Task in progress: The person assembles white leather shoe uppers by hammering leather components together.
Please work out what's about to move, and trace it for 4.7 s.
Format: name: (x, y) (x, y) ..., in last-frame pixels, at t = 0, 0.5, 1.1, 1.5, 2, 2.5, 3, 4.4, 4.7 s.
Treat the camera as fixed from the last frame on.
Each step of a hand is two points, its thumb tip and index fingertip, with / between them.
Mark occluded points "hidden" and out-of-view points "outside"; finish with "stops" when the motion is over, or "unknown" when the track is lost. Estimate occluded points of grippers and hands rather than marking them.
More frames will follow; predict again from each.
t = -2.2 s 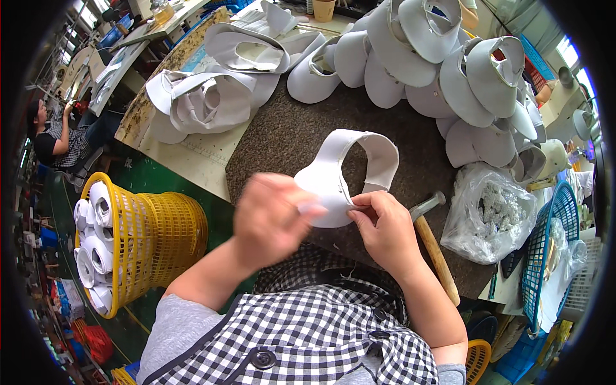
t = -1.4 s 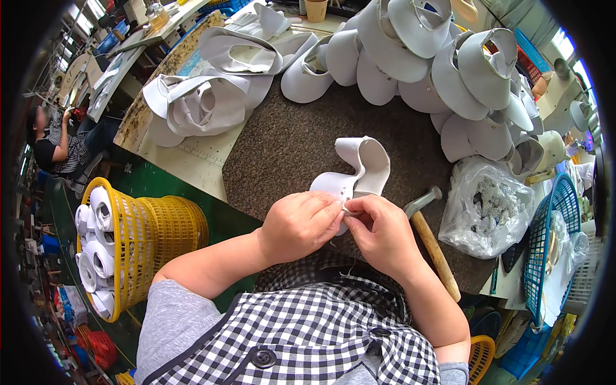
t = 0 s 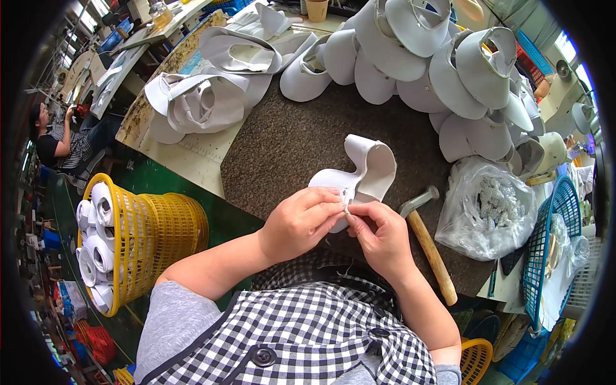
white leather shoe upper: (350, 178) (356, 180) (350, 181) (344, 182) (345, 183) (338, 176) (335, 194) (340, 191) (339, 191)
wooden-handled hammer: (424, 240) (424, 240) (424, 240) (424, 240) (424, 240) (424, 240) (424, 240) (391, 239) (379, 224)
left hand: (335, 215)/(340, 207) (337, 216)/(343, 209) (283, 198)/(283, 204) (332, 208)/(337, 194) (335, 211)/(339, 200) (324, 198)/(328, 183) (298, 164)/(340, 170) (318, 204)/(304, 156) (315, 200)/(306, 156)
right hand: (350, 219)/(349, 211) (354, 221)/(353, 214) (360, 217)/(359, 210) (356, 219)/(361, 206) (356, 215)/(361, 214) (348, 219)/(361, 213) (361, 227)/(358, 221) (392, 258)/(392, 240) (369, 244)/(380, 233)

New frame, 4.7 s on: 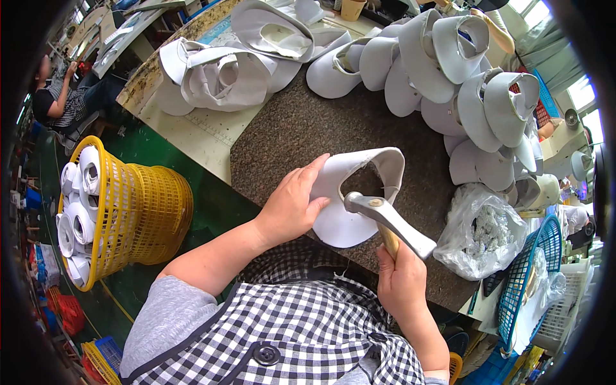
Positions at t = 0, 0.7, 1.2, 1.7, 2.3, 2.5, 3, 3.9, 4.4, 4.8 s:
white leather shoe upper: (350, 194) (352, 193) (344, 189) (356, 193) (475, 40) (441, 41) (450, 38) (471, 40) (471, 40) (466, 49)
wooden-handled hammer: (388, 234) (401, 243) (422, 252) (422, 261) stops
white leather shoe upper: (510, 107) (510, 107) (510, 107) (510, 107) (510, 107) (510, 107) (510, 107) (535, 124) (527, 104) (565, 138)
left hand: (325, 200)/(324, 154) (324, 198)/(323, 155) (325, 195)/(329, 172) (346, 193)/(350, 167) (459, 22)/(457, 17) (430, 28)/(423, 12) (441, 32)/(443, 6) (479, 115)/(498, 93) (483, 96)/(479, 66) (487, 66)/(484, 28)
right hand: (374, 251)/(386, 242) (388, 259)/(395, 248) (415, 263)/(428, 252) (354, 284)/(363, 262) (408, 266)/(415, 260) (405, 262)/(411, 255) (451, 263)/(458, 258) (458, 241)/(463, 238) stops

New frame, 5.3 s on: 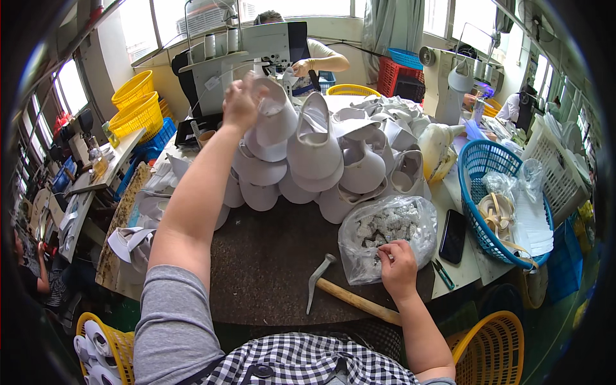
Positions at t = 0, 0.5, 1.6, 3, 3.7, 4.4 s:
white leather shoe upper: (272, 112) (274, 126) (268, 130) stops
white leather shoe upper: (314, 137) (314, 137) (314, 137) (285, 238) (311, 137) (312, 140)
left hand: (258, 92)/(252, 77) (277, 108)/(270, 87) (212, 197)/(231, 174) (272, 260)/(271, 241) (312, 111)/(298, 83) (375, 191)/(388, 207)
right hand: (382, 251)/(384, 249) (384, 252)/(386, 250) (378, 270)/(380, 267) (371, 286)/(374, 283) (366, 289)/(369, 285) (369, 285)/(370, 281)

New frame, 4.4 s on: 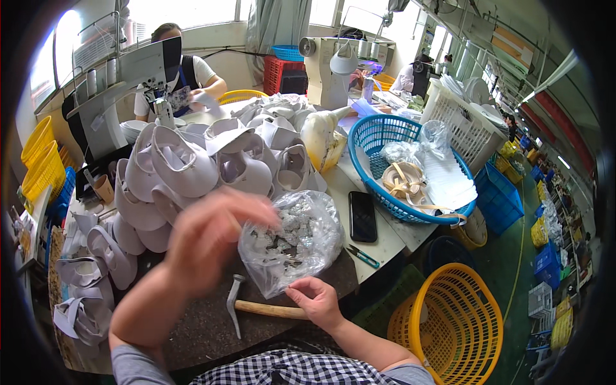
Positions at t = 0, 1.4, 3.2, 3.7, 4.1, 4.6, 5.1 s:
left hand: (227, 215)/(259, 222) (312, 318)/(312, 292) (289, 313)/(291, 303) (285, 307)/(289, 297) (282, 321)/(289, 308) (261, 237)/(258, 221) (263, 248)/(258, 246)
right hand: (287, 292)/(288, 287) (316, 300)/(304, 302) (301, 301)/(283, 307) (302, 299)/(283, 305) (294, 317)/(291, 315) (287, 311)/(286, 307) (292, 305)/(292, 302)

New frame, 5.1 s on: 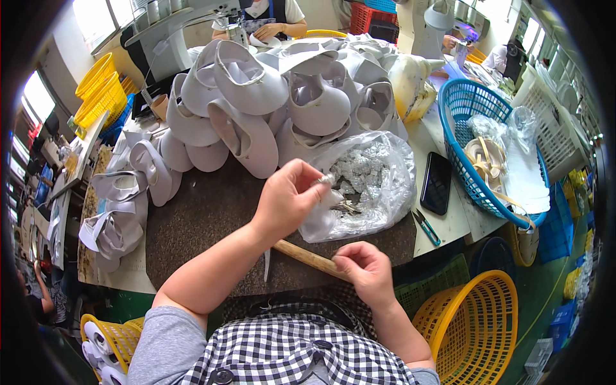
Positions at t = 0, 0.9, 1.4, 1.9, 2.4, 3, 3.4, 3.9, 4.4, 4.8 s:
small silver glitter bow: (327, 181) (342, 250) (344, 254) (342, 254) (337, 256) (337, 256) (342, 255) (344, 263) (345, 266) (342, 270)
left hand: (324, 186)/(319, 183) (338, 248)/(339, 236) (339, 253)/(338, 243) (341, 253)/(339, 242) (338, 255)/(336, 254) (335, 254)/(331, 253) (341, 254)/(337, 253) (344, 257)/(341, 259) (343, 255)/(338, 261) (342, 261)/(336, 264)
right hand: (336, 260)/(338, 256) (349, 265)/(351, 263) (345, 264)/(348, 262) (346, 263)/(349, 256) (341, 266)/(343, 264) (341, 262)/(346, 257) (345, 266)/(351, 261) (350, 271)/(356, 270) (351, 267)/(353, 269) (346, 272)/(346, 273)

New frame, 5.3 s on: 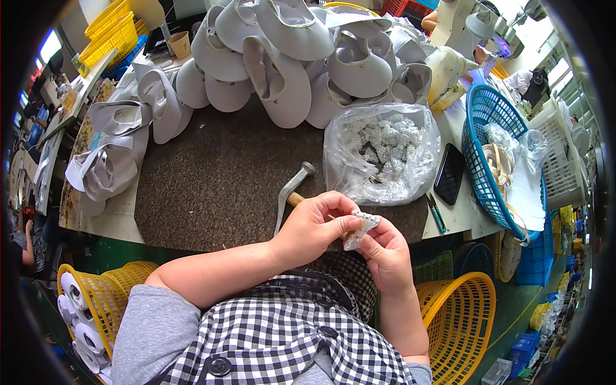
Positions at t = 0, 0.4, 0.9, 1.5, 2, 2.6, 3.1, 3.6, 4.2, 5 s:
small silver glitter bow: (361, 229) (346, 227) (325, 218) (326, 224) (325, 220) (309, 215) (317, 212) (316, 214) (315, 215) (309, 216)
white leather shoe upper: (160, 105) (160, 105) (160, 105) (160, 105) (160, 105) (160, 105) (163, 103) (163, 83) (174, 81) (169, 95)
left hand: (358, 220)/(358, 218) (341, 213)/(343, 208) (310, 216)/(314, 208) (312, 228)/(313, 217) (312, 223)/(315, 208) (293, 222)/(295, 205) (159, 116)/(153, 111) (170, 92)/(173, 89) (192, 100)/(186, 87) (75, 120)/(76, 120)
right hand: (367, 234)/(357, 220) (353, 228)/(341, 217) (334, 219)/(321, 210) (334, 223)/(321, 215) (335, 219)/(319, 213) (320, 212)/(306, 204) (320, 209)/(315, 206) (320, 213)/(315, 210) (318, 214)/(316, 211) (309, 218)/(309, 212)

